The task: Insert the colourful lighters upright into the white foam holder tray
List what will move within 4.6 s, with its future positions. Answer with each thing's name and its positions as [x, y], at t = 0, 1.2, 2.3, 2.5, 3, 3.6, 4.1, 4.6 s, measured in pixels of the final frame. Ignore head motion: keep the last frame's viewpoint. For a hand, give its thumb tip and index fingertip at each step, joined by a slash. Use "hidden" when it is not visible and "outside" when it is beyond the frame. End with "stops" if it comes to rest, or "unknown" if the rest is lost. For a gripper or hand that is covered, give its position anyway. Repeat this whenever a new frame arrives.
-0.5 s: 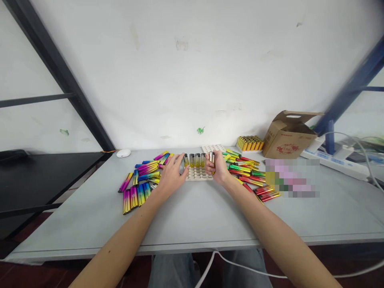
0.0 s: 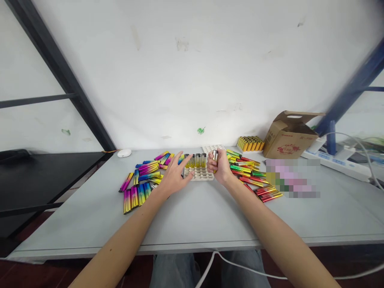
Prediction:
gold lighter: hidden hidden hidden hidden [234, 155] [213, 150] [201, 164] [206, 161]
left hand: [192, 171]/[192, 156] [201, 178]/[201, 159] [198, 176]/[200, 161] [198, 176]/[199, 162] [198, 175]/[199, 162] [193, 171]/[194, 158] [185, 168]/[185, 154] [186, 168]/[186, 155]
right hand: [215, 150]/[214, 158] [210, 153]/[207, 151] [230, 156]/[224, 147] [241, 163]/[236, 155] [237, 161]/[232, 153] [213, 149]/[211, 145] [201, 154]/[195, 163] [206, 150]/[203, 158]

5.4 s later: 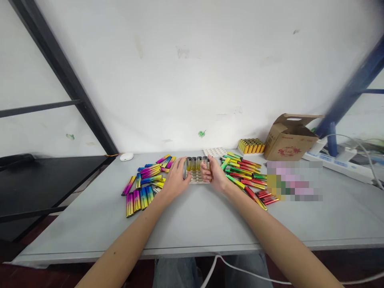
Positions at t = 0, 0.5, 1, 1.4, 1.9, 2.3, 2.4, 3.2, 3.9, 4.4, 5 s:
gold lighter: [208, 166] [208, 166] [207, 167] [202, 170] [195, 165] [186, 165] [187, 166] stops
left hand: [189, 172]/[188, 158] [189, 172]/[188, 157] [189, 171]/[188, 157] [191, 169]/[191, 158] [189, 166]/[190, 163] [185, 165]/[185, 160] [186, 166]/[186, 162] stops
right hand: [206, 156]/[207, 168] [206, 157]/[206, 169] [204, 160]/[206, 172] [204, 156]/[196, 170] [209, 156]/[203, 154] [230, 148]/[226, 148] [236, 146]/[231, 146] [232, 157]/[229, 155] [229, 162]/[225, 159] [226, 161]/[225, 160] [227, 149]/[224, 149]

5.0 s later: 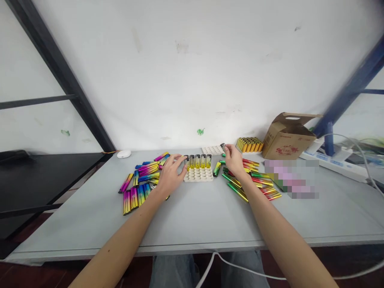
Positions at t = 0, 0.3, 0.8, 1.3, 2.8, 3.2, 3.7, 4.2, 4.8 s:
gold lighter: [225, 150] [219, 151] [206, 162] [206, 164] [205, 160] [201, 163] [198, 164] [194, 165] [192, 164]
right hand: [225, 147]/[223, 147] [222, 141]/[216, 148] [206, 151]/[207, 163] [203, 155]/[205, 166] [203, 151]/[201, 155] [197, 160]/[194, 161] [197, 164]/[192, 159] [197, 164]/[193, 158] [196, 170]/[192, 157]

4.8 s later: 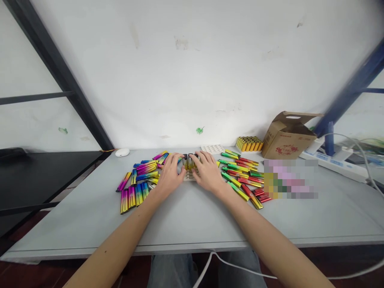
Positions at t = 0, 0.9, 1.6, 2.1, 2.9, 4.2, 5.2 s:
gold lighter: hidden hidden hidden [161, 194] [179, 191] [202, 166] [205, 162]
left hand: [182, 166]/[185, 158] [180, 165]/[188, 156] [184, 171]/[189, 157] [168, 157]/[173, 151] [177, 163]/[180, 160] [179, 168]/[179, 162] [183, 170]/[183, 165]
right hand: [194, 169]/[190, 156] [191, 177]/[193, 153] [192, 174]/[195, 152] [189, 173]/[187, 158] [181, 191]/[181, 190] [201, 155]/[198, 156] [203, 153]/[205, 166]

